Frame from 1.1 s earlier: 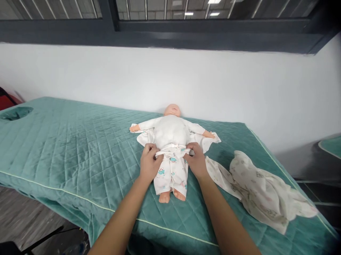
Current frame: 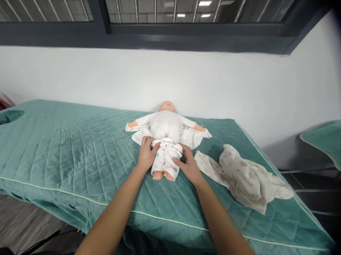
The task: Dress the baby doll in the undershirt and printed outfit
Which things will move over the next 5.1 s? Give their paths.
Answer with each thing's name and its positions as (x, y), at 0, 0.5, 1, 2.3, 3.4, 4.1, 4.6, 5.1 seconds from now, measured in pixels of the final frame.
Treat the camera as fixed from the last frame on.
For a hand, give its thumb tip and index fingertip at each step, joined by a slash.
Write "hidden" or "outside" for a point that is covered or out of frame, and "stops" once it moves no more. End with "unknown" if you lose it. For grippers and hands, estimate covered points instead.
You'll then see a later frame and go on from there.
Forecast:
white baby pants with teal print: (167, 157) (166, 157) (165, 162) (160, 177) hidden hidden (136, 167) (137, 163)
left hand: (158, 143)/(156, 142) (158, 147)/(156, 150) (157, 153)/(155, 154) (152, 176)/(146, 182) unknown
right hand: (174, 157)/(178, 145) (175, 155)/(178, 145) (176, 155)/(177, 159) (164, 186)/(176, 183) unknown

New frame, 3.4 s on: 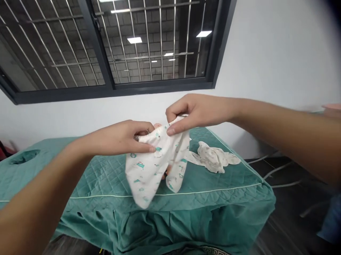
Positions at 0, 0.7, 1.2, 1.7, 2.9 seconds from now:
baby doll: (159, 126) (159, 126) (159, 126) (155, 134) (112, 134)
white baby pants with teal print: (158, 154) (154, 154) (145, 166) stops
left hand: (154, 147)/(149, 140) (142, 132)/(136, 134) (140, 161)/(140, 156) (156, 138)/(160, 142) (108, 142)/(110, 148)
right hand: (166, 126)/(177, 126) (162, 131)/(164, 140) (152, 148)/(151, 148) (160, 129)/(165, 127) (128, 130)/(131, 131)

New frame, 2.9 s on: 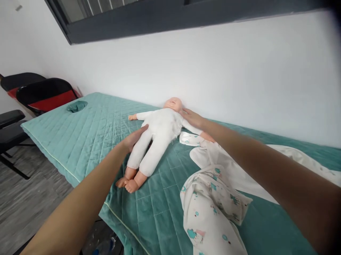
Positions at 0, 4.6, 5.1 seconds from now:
baby doll: (161, 127) (163, 136) (163, 136)
left hand: (148, 125)/(148, 134) outside unknown

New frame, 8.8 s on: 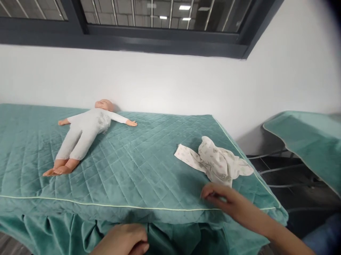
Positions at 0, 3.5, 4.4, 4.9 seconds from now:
cream printed baby wrap shirt: (213, 161) hidden hidden (153, 186)

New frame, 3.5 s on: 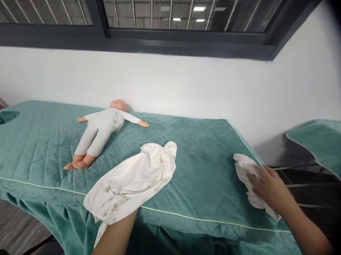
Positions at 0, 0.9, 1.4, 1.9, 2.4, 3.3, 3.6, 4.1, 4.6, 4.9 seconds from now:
cream printed baby wrap shirt: hidden hidden (170, 196) (181, 137) (183, 136) (175, 143) stops

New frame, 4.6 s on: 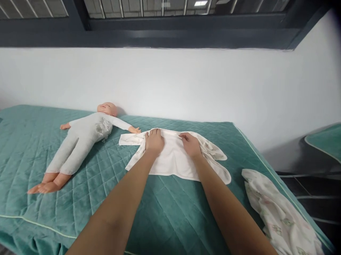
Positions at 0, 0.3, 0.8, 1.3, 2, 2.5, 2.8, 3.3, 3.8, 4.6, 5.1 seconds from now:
cream printed baby wrap shirt: (174, 154) (172, 154) (171, 153) (166, 155) (164, 152) (166, 152) (168, 154) (170, 156) (174, 154) (175, 155) (169, 156)
left hand: (161, 135)/(161, 130) (163, 138)/(164, 136) (165, 150)/(162, 143) (142, 147)/(147, 142) (126, 141)/(124, 132) (123, 142)/(126, 144) (129, 160)/(127, 158) (121, 159)/(120, 163) (122, 148)/(124, 140) (116, 141)/(122, 137) (138, 157)/(141, 151)
right hand: (184, 138)/(179, 135) (180, 141)/(174, 135) (172, 142)/(173, 135) (173, 149)/(176, 141) (168, 155)/(170, 145) (153, 179)/(151, 161) (151, 181)/(148, 167) (142, 152)/(140, 147) (145, 150)/(142, 147) (151, 148)/(150, 142) (196, 154)/(193, 144)

